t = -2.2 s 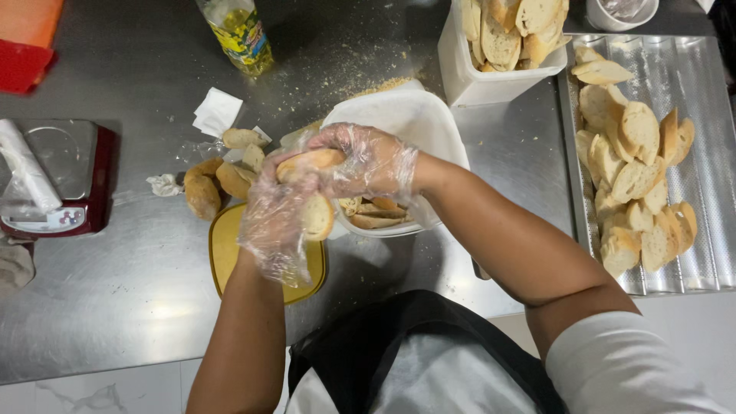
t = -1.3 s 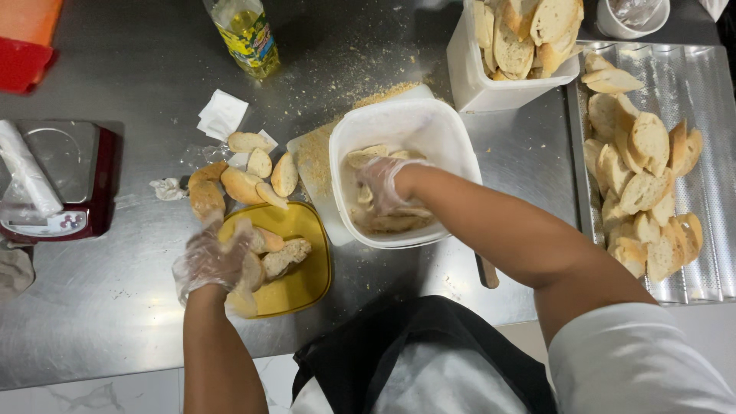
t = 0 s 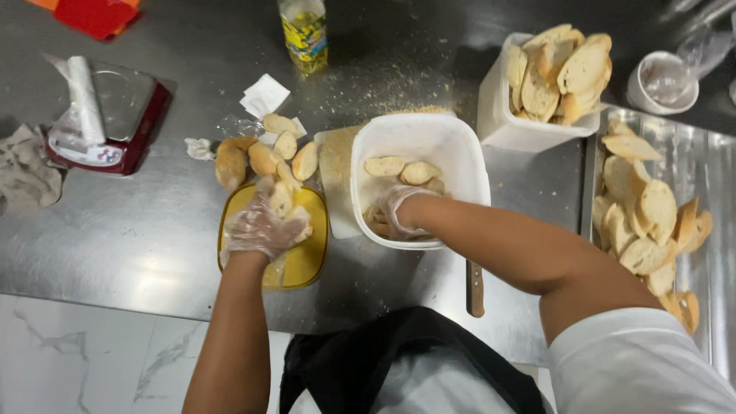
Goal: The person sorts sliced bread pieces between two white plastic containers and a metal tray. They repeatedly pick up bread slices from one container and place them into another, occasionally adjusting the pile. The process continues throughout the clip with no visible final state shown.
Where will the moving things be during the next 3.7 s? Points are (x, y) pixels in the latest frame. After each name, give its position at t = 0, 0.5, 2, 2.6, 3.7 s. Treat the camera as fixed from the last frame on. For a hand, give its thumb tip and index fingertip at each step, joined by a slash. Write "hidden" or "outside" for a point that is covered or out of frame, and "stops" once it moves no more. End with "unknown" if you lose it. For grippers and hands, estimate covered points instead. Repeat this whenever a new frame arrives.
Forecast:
handful of bread slices: (382, 219) (403, 211) (275, 206) (288, 205) hidden
handful of bread slices: (403, 170) (403, 170) (397, 172) hidden (428, 149)
left hand: (306, 215)/(268, 166) (306, 223)/(278, 182) (292, 219)/(272, 191) (427, 184)/(417, 177) (423, 171)/(407, 121)
right hand: (393, 233)/(393, 221) (411, 211)/(398, 190) (418, 205)/(420, 181) (446, 224)/(446, 212) (440, 158)/(446, 147)

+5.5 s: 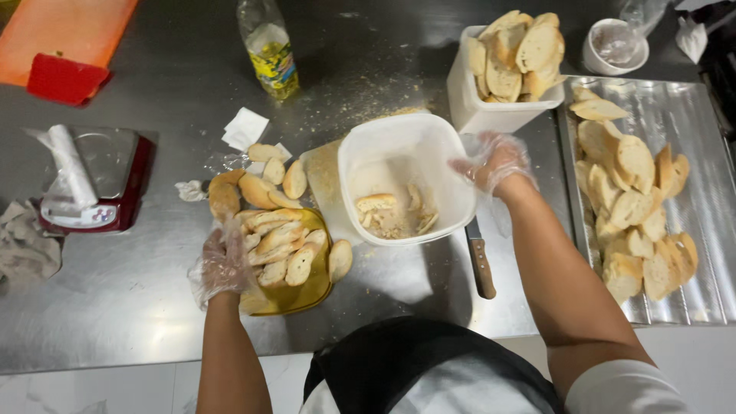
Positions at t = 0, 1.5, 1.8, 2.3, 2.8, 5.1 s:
white plastic tub with blue label: (406, 178) (299, 95) (288, 88) (357, 73) (390, 165) (407, 183)
stack of baguette slices: (630, 161) (630, 161) (630, 161) (630, 161) (630, 161) (430, 165)
left hand: (239, 231)/(216, 233) (319, 116)/(319, 113) (302, 129)/(302, 124) (264, 167)/(269, 153) (303, 166)/(290, 144) (357, 198)/(338, 172)
right hand: (449, 164)/(466, 155) (357, 124)/(355, 107) (335, 116)/(332, 103) (396, 94)/(395, 84) (460, 153)/(463, 151) (442, 180)/(448, 135)

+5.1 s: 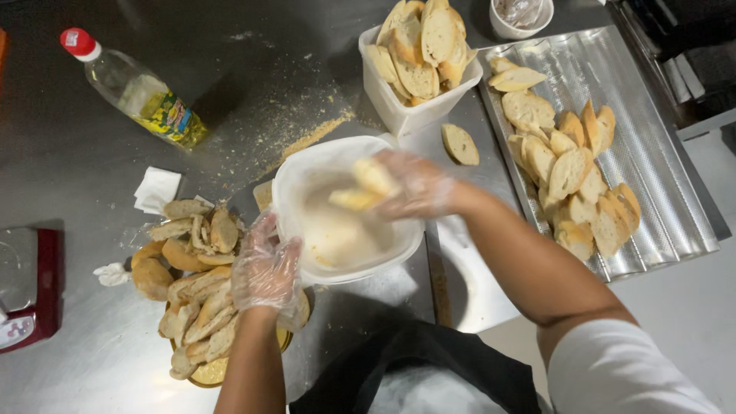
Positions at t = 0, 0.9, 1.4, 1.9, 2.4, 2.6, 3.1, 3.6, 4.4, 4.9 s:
stack of baguette slices: (366, 186) (335, 251) (349, 251) stops
oval baguette slice: (460, 144) (460, 144) (448, 134) (435, 167) (372, 166) (352, 206) (344, 196) (326, 195) stops
crusty baguette slices: hidden hidden hidden hidden hidden (441, 11) (443, 19) (435, 4) (314, 234) (332, 225)
left hand: (296, 242)/(270, 218) (300, 242)/(276, 217) (324, 191)/(309, 166) (396, 182)/(382, 122) (373, 178)/(359, 151) (348, 207)/(340, 197) (340, 178)/(343, 159) (267, 193)/(254, 175) (167, 263)/(164, 262) (189, 257)/(174, 245)
right hand: (379, 204)/(375, 152) (331, 263)/(327, 246) (437, 152)/(465, 120) (447, 163)/(437, 147) (424, 40)/(457, 18) (411, 34)/outside (433, 42)/(459, 12) (426, 57)/(424, 18) (337, 245)/(324, 210) (381, 83)/(410, 54)

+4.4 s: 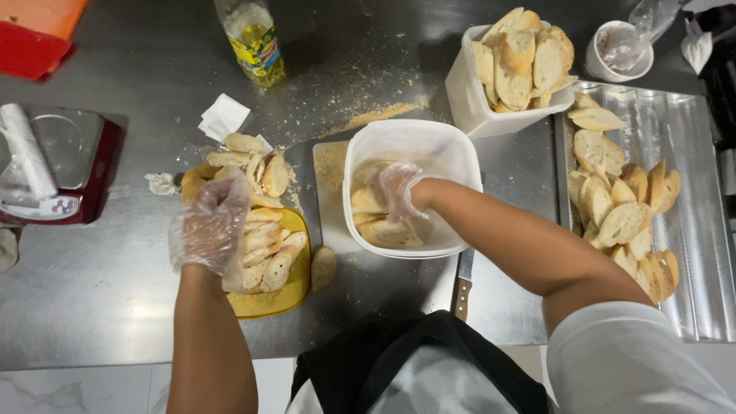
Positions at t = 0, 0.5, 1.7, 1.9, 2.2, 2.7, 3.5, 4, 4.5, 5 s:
yellow plastic lid: (255, 263) (255, 263) (255, 263) (255, 263) (255, 263) (260, 261) (271, 254) stops
small bread slice: (323, 268) (323, 268) (323, 268) (323, 268) (323, 268) (320, 265) (288, 288) hidden hidden hidden
crusty baguette slices: (370, 201) (392, 197) stops
oval baguette slice: hidden hidden hidden hidden hidden hidden hidden (537, 23) (548, 21) (455, 149)
left hand: (248, 185)/(239, 184) (264, 185)/(251, 172) (206, 186)/(204, 162) (250, 190)/(221, 142) (244, 169)/(202, 125) (197, 254)/(193, 256) (178, 249)/(158, 245) (407, 163)/(394, 142) (398, 142)/(388, 126) (427, 139)/(418, 108)
right hand: (392, 217)/(386, 181) (485, 73)/(519, 52) (435, 111)/(464, 64) (430, 131)/(454, 85) (423, 183)/(437, 157) (321, 278)/(317, 243) (357, 301)/(347, 271) (521, 73)/(545, 20) (541, 50)/(548, 11) (461, 158)/(439, 133)

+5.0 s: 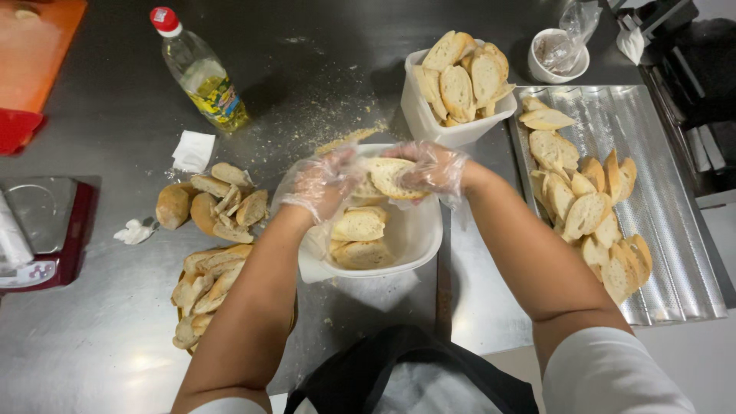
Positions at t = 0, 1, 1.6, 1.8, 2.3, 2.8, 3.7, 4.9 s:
oval baguette slice: (389, 178) (354, 206) stops
oval baguette slice: hidden hidden (472, 65) (452, 69) (356, 254) (356, 242) stops
left hand: (360, 172)/(350, 145) (320, 211)/(319, 188) (317, 210)/(322, 190) (315, 208)/(320, 188) (312, 209)/(315, 191) (312, 210)/(315, 190) (311, 206)/(316, 187) (317, 197)/(319, 181)
right hand: (398, 185)/(378, 163) (407, 110)/(421, 85) (449, 86)/(466, 62) (442, 92)/(459, 67) (353, 243)/(327, 236) (361, 236)/(347, 218) (427, 81)/(436, 64) (384, 188)/(385, 182)

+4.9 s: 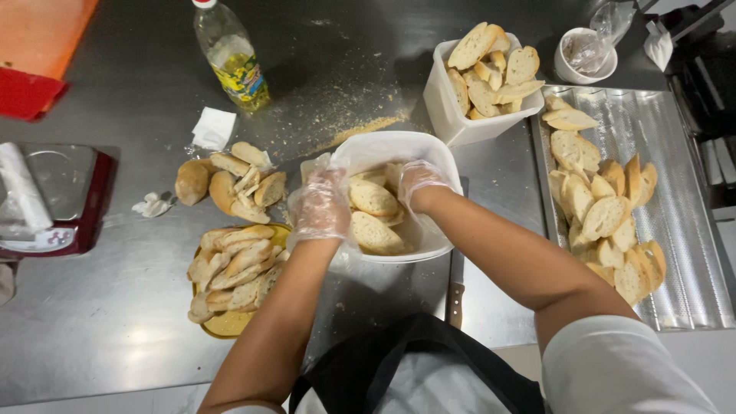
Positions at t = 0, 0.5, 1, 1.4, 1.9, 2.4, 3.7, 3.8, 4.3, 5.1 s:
stack of baguette slices: hidden hidden hidden (484, 73) (400, 155) (407, 215) (391, 205) stops
long baguette slice: hidden hidden hidden hidden (471, 80) (471, 80) (415, 199) (409, 225) (411, 216) (411, 216)
left hand: (339, 191)/(342, 176) (387, 218)/(377, 206) (377, 219)/(372, 212) (382, 212)/(370, 206) (400, 188)/(377, 148) (413, 191)/(403, 163) (374, 170)/(368, 154) (376, 174)/(369, 157) (372, 174)/(370, 154) (368, 168)/(356, 140)
right hand: (403, 186)/(404, 181) (439, 103)/(458, 74) unknown

